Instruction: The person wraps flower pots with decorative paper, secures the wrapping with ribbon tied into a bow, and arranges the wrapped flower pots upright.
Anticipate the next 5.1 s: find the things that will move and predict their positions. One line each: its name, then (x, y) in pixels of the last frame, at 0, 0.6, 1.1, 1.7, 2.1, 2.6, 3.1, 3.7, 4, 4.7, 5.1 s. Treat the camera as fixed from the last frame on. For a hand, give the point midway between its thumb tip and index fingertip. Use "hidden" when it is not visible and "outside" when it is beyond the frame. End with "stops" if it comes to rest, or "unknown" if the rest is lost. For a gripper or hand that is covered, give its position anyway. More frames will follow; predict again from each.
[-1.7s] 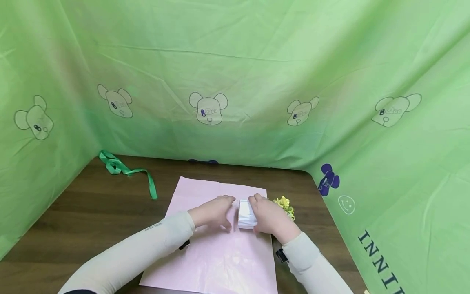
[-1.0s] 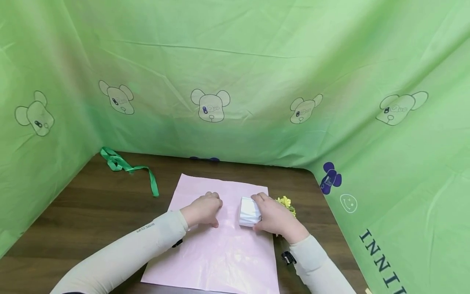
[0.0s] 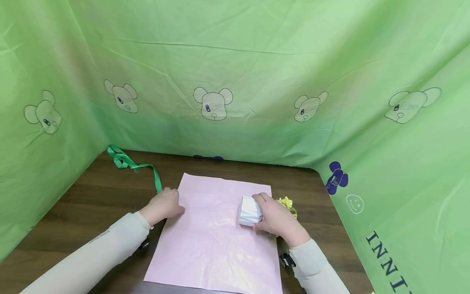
pink wrapping paper: (220, 230) (220, 231) (220, 230) (222, 228) (226, 227) (235, 232) (245, 231) (252, 227) (256, 228) (264, 231) (265, 229)
white pot with yellow flowers: (254, 211) (255, 211) (255, 211) (254, 211) (254, 212) (255, 212) (263, 213) (283, 226) (296, 223) stops
left hand: (185, 208) (177, 207) (178, 205) (187, 191) (201, 182) (235, 176) (263, 183) (274, 187) (279, 191) (275, 197) (261, 206)
right hand: (258, 213) (257, 213) (258, 213) (258, 214) (258, 214) (257, 214) (261, 216) (264, 204) (280, 190) (287, 191) (293, 197)

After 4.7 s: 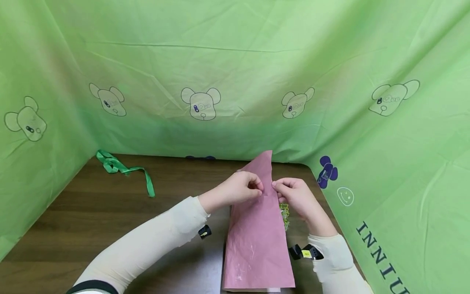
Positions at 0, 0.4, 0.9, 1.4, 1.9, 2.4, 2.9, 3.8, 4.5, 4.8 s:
pink wrapping paper: (256, 228) (258, 226) (256, 226) (253, 228) (253, 227) (255, 226) (254, 227) (250, 219) (243, 209) (240, 207)
white pot with yellow flowers: (283, 215) (283, 215) (283, 215) (283, 215) (283, 215) (284, 222) (271, 190) (270, 190) (258, 185) (249, 182)
left hand: (266, 194) (253, 204) (253, 205) (252, 205) (252, 205) (252, 204) (252, 203) (245, 203) (236, 205) (233, 207)
right hand: (277, 187) (284, 193) (285, 205) (284, 210) (289, 202) (271, 195) (259, 206) (256, 206) (253, 214) (247, 211)

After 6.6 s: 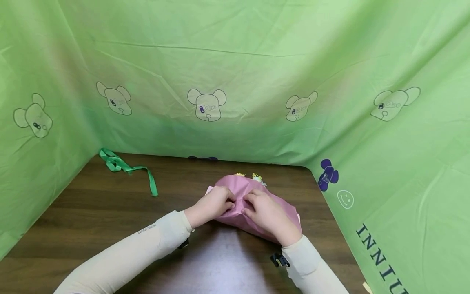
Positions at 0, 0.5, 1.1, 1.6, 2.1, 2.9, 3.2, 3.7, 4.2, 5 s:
pink wrapping paper: (240, 206) (243, 207) (237, 207) (222, 211) (224, 211) (218, 210) stops
white pot with yellow flowers: (256, 178) (258, 179) (249, 179) (230, 180) stops
left hand: (239, 207) (240, 211) (232, 214) (218, 213) (222, 212) (219, 215) (218, 215) (186, 206) (177, 222) (184, 227)
right hand: (247, 207) (249, 208) (243, 207) (229, 211) (231, 210) (225, 212) stops

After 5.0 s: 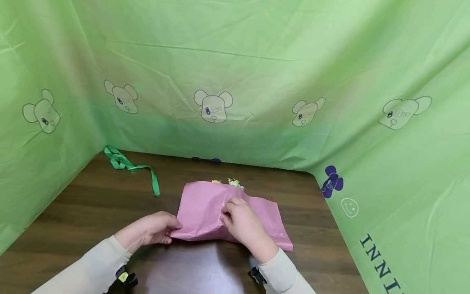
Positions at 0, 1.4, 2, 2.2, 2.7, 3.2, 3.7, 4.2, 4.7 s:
left hand: (186, 228) (188, 218) (187, 215) (188, 213) (188, 211) (192, 207) (195, 204) (199, 201) (205, 201)

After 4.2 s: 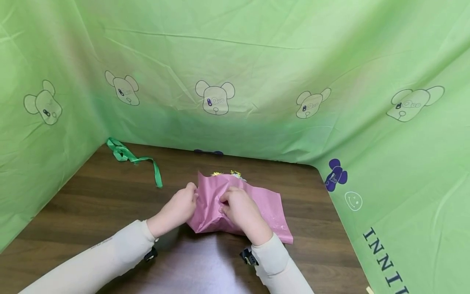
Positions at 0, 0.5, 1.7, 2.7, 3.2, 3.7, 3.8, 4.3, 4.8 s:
pink wrapping paper: (219, 208) (219, 209) (218, 206) (220, 208) (219, 208) (220, 211) (220, 210) (223, 214) (229, 218)
left hand: (200, 195) (207, 194) (184, 216) (193, 208) (202, 207) (210, 207) (212, 207) (218, 208) (226, 214)

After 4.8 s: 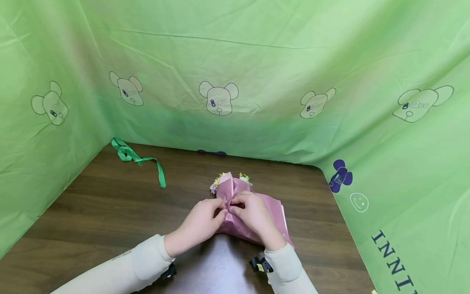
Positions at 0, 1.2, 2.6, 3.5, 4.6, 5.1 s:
pink wrapping paper: (232, 219) (243, 216) (244, 216) (249, 213) stops
white pot with yellow flowers: (236, 179) (226, 178) (222, 180) stops
left hand: (229, 215) (228, 232) (239, 222) (237, 218) stops
right hand: (234, 208) (244, 202) (246, 200) (281, 196) (287, 222) (288, 223)

